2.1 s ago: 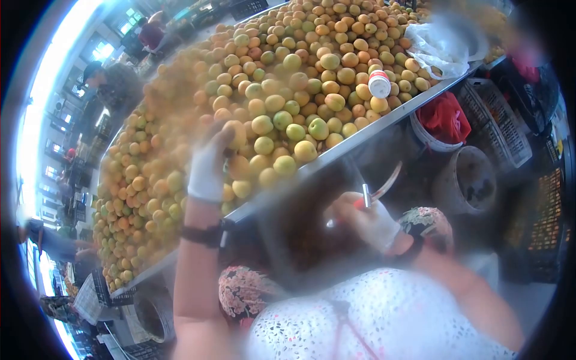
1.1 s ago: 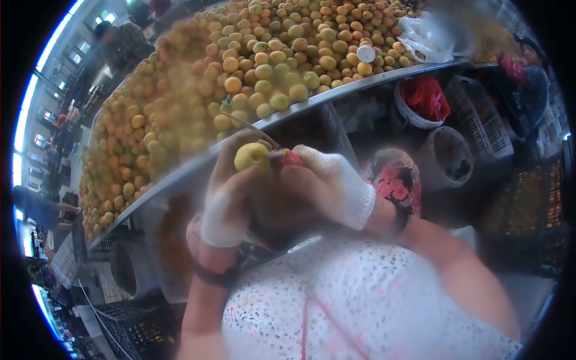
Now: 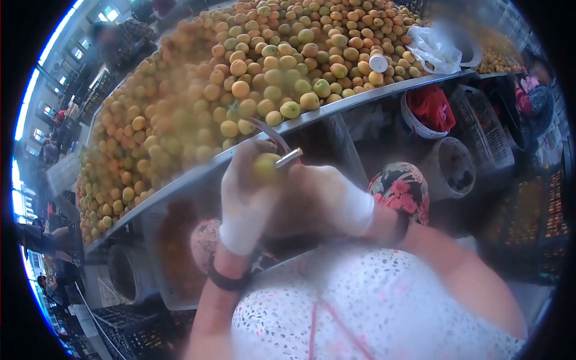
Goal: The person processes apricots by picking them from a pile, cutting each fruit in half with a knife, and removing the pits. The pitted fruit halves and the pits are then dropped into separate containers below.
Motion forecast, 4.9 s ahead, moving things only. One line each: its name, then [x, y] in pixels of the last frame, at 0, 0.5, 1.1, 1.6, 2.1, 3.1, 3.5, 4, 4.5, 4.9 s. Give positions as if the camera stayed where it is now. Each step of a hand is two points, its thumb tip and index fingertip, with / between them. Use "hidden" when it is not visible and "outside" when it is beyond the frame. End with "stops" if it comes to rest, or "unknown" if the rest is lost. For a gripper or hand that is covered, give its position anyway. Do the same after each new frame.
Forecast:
red-handled pitting knife: [292, 160] [297, 190] [310, 208] [305, 189] [306, 197] [281, 256] [272, 240] [274, 234] [319, 213] [292, 180]
yellow-green apricot: [267, 167] [245, 182] [262, 186] [270, 170] [270, 192] [214, 262] [207, 246] [207, 232] [233, 249] [253, 209]
left hand: [272, 190]/[272, 148] [247, 205]/[256, 149] [260, 207]/[277, 152] [272, 172]/[280, 160] [263, 201]/[286, 174] [207, 288]/[218, 227] [189, 270]/[228, 217] [198, 250]/[217, 212] [185, 254]/[243, 229] [216, 214]/[254, 187]
right hand: [296, 167]/[301, 195] [303, 210]/[299, 209] [308, 233]/[314, 217] [306, 211]/[309, 201] [314, 233]/[314, 219] [282, 272]/[274, 262] [278, 255]/[274, 246] [277, 252]/[267, 240] [308, 246]/[307, 226] [293, 199]/[298, 188]

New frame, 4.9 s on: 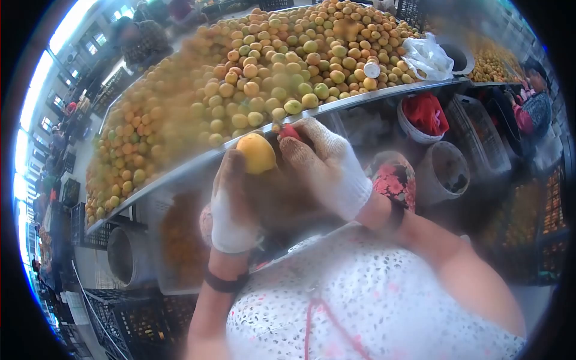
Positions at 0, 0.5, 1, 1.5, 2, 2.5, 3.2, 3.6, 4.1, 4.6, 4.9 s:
red-handled pitting knife: [285, 131] [267, 105] [242, 113] [229, 150] [323, 94] [349, 124] [355, 114] stops
yellow-green apricot: [256, 154] [257, 137] [257, 146] [257, 154] [256, 162] [268, 162] [266, 164] [268, 164] [273, 174] [279, 174] [279, 170]
left hand: [228, 150]/[258, 142] [260, 143]/[259, 121] [231, 139]/[253, 131] [248, 158]/[264, 146] [242, 144]/[268, 135] [242, 139]/[272, 153] [249, 143]/[273, 149] [249, 139]/[274, 147] [252, 144]/[284, 149] [258, 147]/[288, 152] [260, 139]/[290, 142]
right hand: [285, 143]/[290, 140] [258, 115]/[262, 118] [240, 127]/[246, 124] [239, 156]/[243, 141] [292, 109]/[290, 114] [296, 110]/[294, 131] [299, 111]/[302, 138] [304, 107]/[313, 139] [310, 108]/[317, 135] [316, 110]/[318, 134] [310, 113]/[311, 139]

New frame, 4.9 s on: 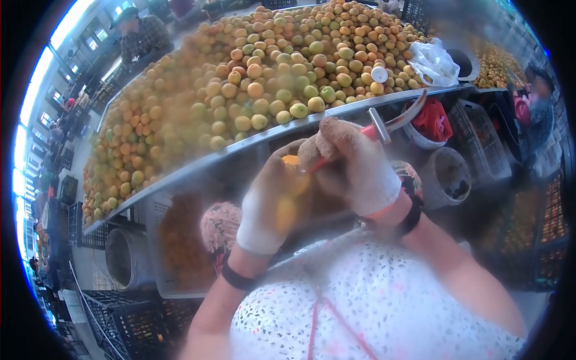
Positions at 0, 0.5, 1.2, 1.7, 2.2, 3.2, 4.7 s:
red-handled pitting knife: [372, 131] [371, 138] [320, 193] [321, 192] [325, 204] [365, 150] [362, 140]
yellow-green apricot: [291, 184] [294, 183] [291, 195] [274, 191] [282, 191] [147, 238] hidden
left hand: [271, 151]/[302, 153] [278, 152]/[299, 145] [280, 166]/[291, 156] [258, 161]/[282, 158] [269, 165]/[288, 160] [138, 223]/[134, 223] [290, 211]/[286, 209]
right hand: [326, 125]/[326, 152] [341, 123]/[332, 146] [293, 201]/[291, 171] [299, 204]/[299, 188] [295, 202]/[289, 185] [323, 148]/[320, 146] [336, 136]/[335, 133]

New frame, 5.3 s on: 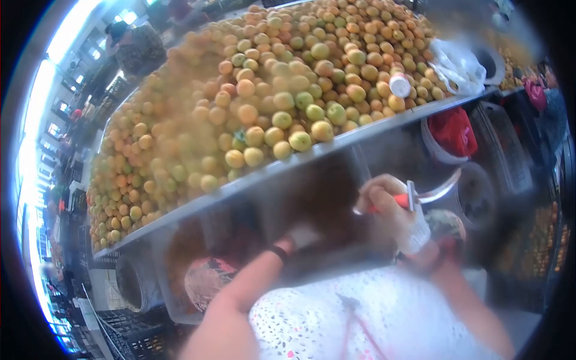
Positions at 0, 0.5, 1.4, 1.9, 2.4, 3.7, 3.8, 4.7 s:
red-handled pitting knife: [404, 200] [387, 234] [479, 202] [438, 137] [404, 144] [403, 301] [405, 299] [409, 276]
pale yellow apricot: hidden hidden hidden hidden [254, 95] [358, 316] [362, 322] [392, 251]
left hand: [322, 238]/[318, 230] [323, 261]/[326, 213] [212, 124]/[215, 119] [247, 87]/[241, 83] [261, 108]/[251, 77] outside/[368, 249] outside/[373, 253] [350, 302]/[389, 206]
right hand: [372, 191]/[366, 192] [369, 249]/[376, 240] [475, 207]/[468, 211] [432, 143]/[429, 147] [406, 155]/[396, 153] [393, 329]/[402, 306] [395, 327]/[403, 304] [391, 305]/[408, 280]

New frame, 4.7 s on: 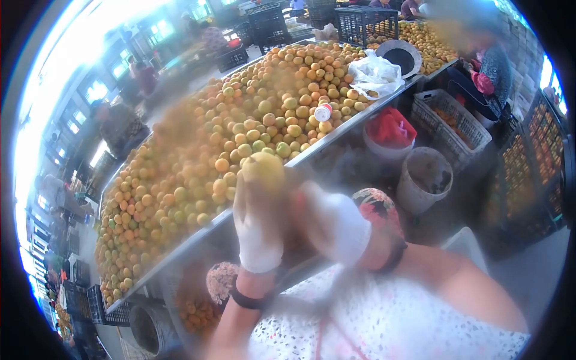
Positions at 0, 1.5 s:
red-handled pitting knife: [295, 194] [298, 208]
pale yellow apricot: [265, 173] [273, 187]
left hand: [241, 179]/[267, 163] [260, 187]/[277, 185]
right hand: [293, 213]/[300, 199] [296, 221]/[298, 212]

